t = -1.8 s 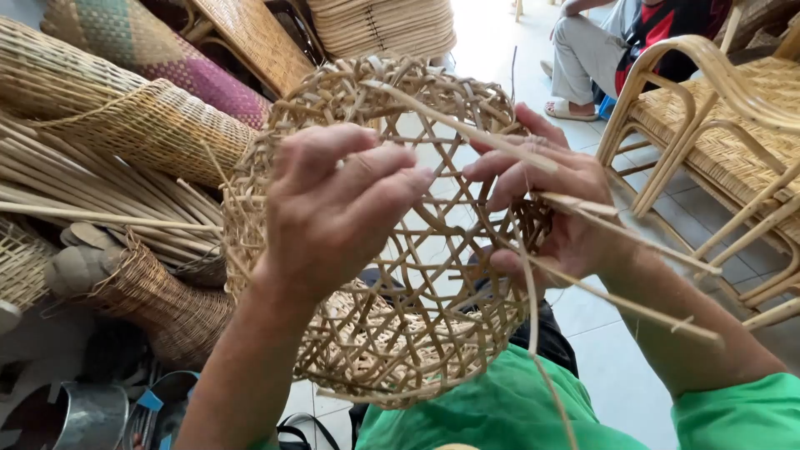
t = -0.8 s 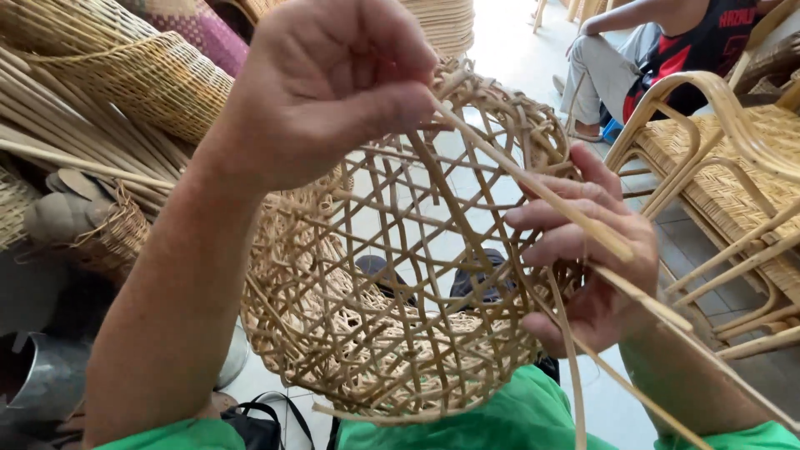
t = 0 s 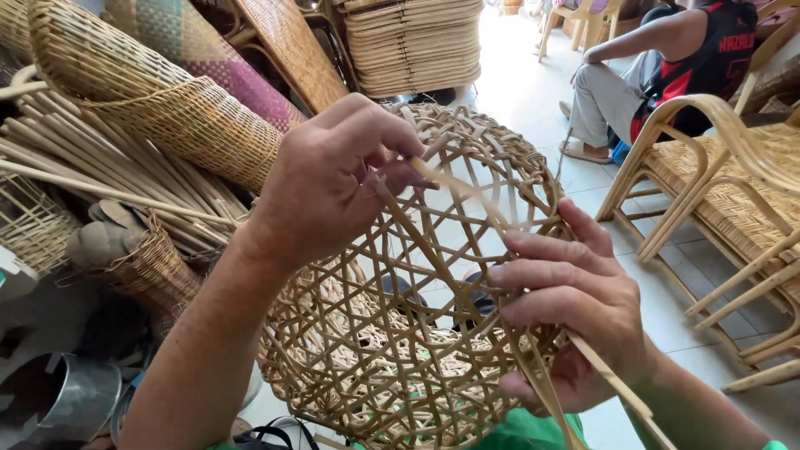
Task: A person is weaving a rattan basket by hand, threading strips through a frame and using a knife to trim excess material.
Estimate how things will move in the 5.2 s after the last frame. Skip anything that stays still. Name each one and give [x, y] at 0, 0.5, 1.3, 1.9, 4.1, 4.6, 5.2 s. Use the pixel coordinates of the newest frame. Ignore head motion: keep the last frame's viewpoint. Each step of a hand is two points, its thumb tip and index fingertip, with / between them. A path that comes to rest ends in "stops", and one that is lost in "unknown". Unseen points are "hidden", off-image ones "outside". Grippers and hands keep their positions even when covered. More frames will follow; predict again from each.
open-weave rattan basket: [412, 281] [399, 279] [385, 280] [385, 274] [351, 291] [385, 291] [419, 291]
left hand: [419, 157]/[412, 151] [382, 212]/[409, 159] [221, 436]/[215, 427] [337, 408]/[360, 288] [255, 335]/[210, 235] [422, 282]/[457, 270] [421, 172]/[393, 174]
right hand: [506, 393]/[505, 318] [507, 358]/[509, 304] [534, 308]/[527, 256] [533, 330]/[528, 283] [526, 319]/[518, 264] [518, 337]/[508, 286] [521, 342]/[506, 290]

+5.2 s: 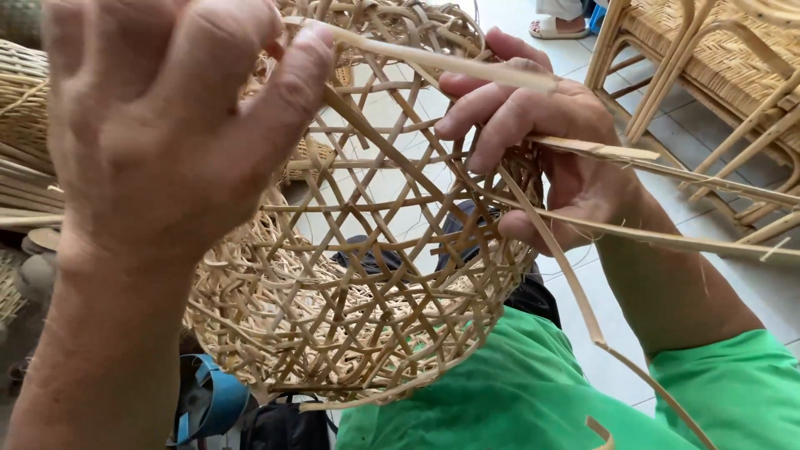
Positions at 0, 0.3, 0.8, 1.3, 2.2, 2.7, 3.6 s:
open-weave rattan basket: [362, 200] [354, 205] [340, 202] [307, 211] [323, 205] [317, 202] [328, 194]
left hand: [320, 29]/[271, 33] [319, 28]/[284, 36] [279, 74]/[272, 39] [295, 116]/[284, 85] [272, 30]/[269, 38] [421, 160]/[413, 157] [403, 145]/[411, 151]
right hand: [510, 230]/[480, 172] [505, 228]/[478, 170] [498, 236]/[474, 175] [486, 229]/[466, 171] [486, 240]/[465, 180] [495, 239]/[473, 182] [505, 254]/[470, 181]

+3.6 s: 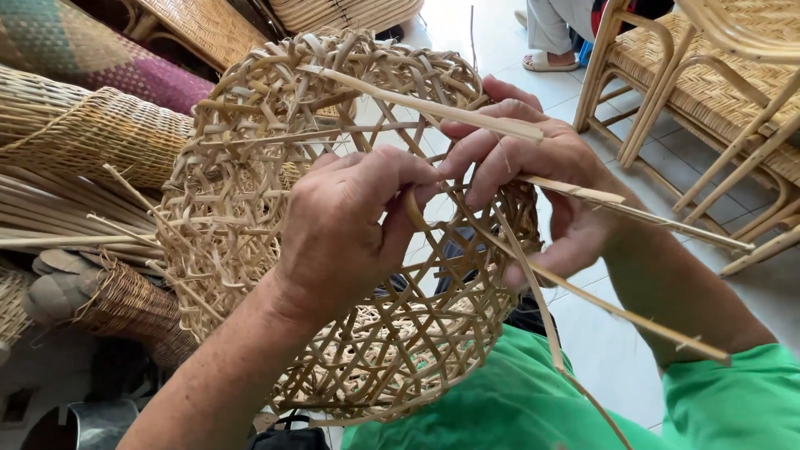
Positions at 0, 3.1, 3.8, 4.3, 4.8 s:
open-weave rattan basket: [350, 225] [337, 242] [351, 229] [329, 242] [328, 240]
left hand: [418, 181]/[426, 187] [431, 181]/[434, 92] [446, 178]/[447, 88] [458, 189]/[457, 134] [460, 206]/[430, 56]

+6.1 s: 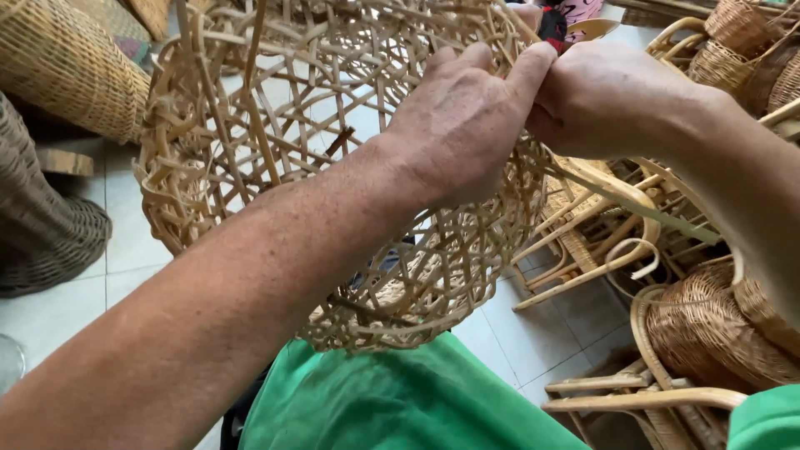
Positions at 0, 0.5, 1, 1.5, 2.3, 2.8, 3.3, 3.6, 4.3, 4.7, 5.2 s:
open-weave rattan basket: [344, 150] [350, 161] [355, 170] [353, 167] [351, 174] [344, 159] [345, 161] [344, 177] [339, 177] [335, 177] [358, 164]
left hand: [476, 138]/[546, 55] [477, 139]/[553, 76] [504, 136]/[560, 57] [531, 132]/[553, 98] [499, 170]/[464, 124] [502, 155]/[482, 107] [495, 164]/[478, 122] [492, 164]/[475, 121] [494, 168]/[498, 119] [493, 169]/[494, 123] [498, 174]/[487, 129]
right hand: [522, 98]/[556, 115] [519, 123]/[549, 122] [532, 131]/[554, 123] [522, 132]/[573, 125] [517, 146]/[547, 141] [516, 111]/[546, 118] [510, 112]/[556, 122] [511, 126]/[561, 134] [512, 140]/[589, 142] [501, 140]/[563, 148] [558, 145]/[531, 111]

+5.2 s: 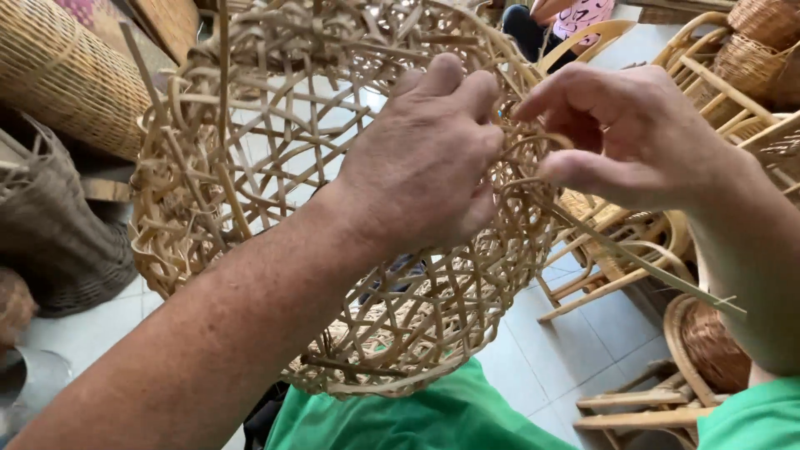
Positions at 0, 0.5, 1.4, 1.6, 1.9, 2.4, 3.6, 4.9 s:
open-weave rattan basket: [350, 188] [379, 188] [448, 186] [446, 186] [443, 178] [434, 180] [434, 178] [425, 181]
left hand: [494, 194]/[482, 147] [512, 160]/[509, 136] [441, 99]/[455, 82] [436, 111]/[453, 87] [433, 80]/[432, 72] [482, 69]/[476, 60] [479, 58]/[491, 61] [504, 168]/[493, 43]
right hand: [551, 168]/[526, 129] [588, 9]/[519, 25] [495, 63]/outside [497, 64]/outside [504, 50]/[456, 6] [509, 49]/outside [489, 49]/[455, 5] [471, 56]/[467, 97]

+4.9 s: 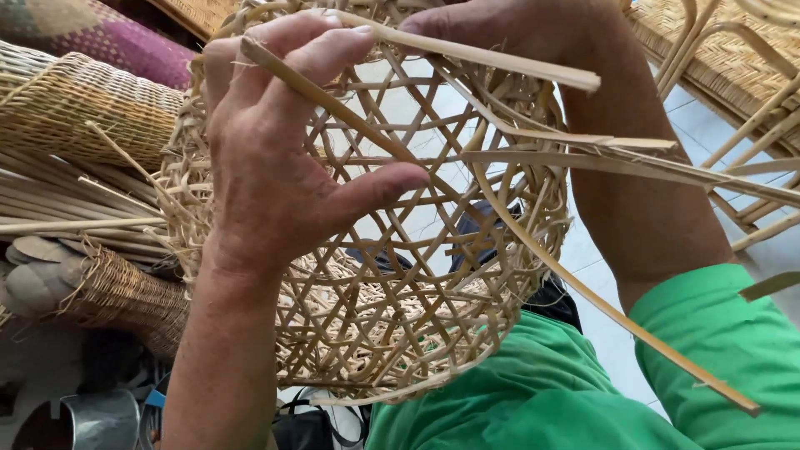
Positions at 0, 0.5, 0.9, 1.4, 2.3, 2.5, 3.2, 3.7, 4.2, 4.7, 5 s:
open-weave rattan basket: [369, 200] [383, 199] [387, 209] [404, 208] [377, 209] [372, 220] [364, 217] [353, 190] [342, 217] [324, 234] [331, 227]
left hand: [428, 174]/[364, 38] [405, 143]/outside [537, 263]/[540, 225] [478, 215]/[479, 252] [535, 326]/[495, 316] [563, 394]/[488, 354] [444, 362]/[402, 320] outside/[442, 372] [397, 343]/[409, 325] [374, 273]/[420, 303] [474, 300]/[452, 262]
right hand: [402, 31]/[419, 76] [402, 31]/outside [400, 40]/outside [391, 53]/outside [464, 172]/[353, 113] [457, 211]/[362, 147] [450, 146]/[398, 107] [466, 149]/[401, 125] [461, 180]/[401, 119] [462, 173]/[412, 116] [460, 160]/[424, 105]

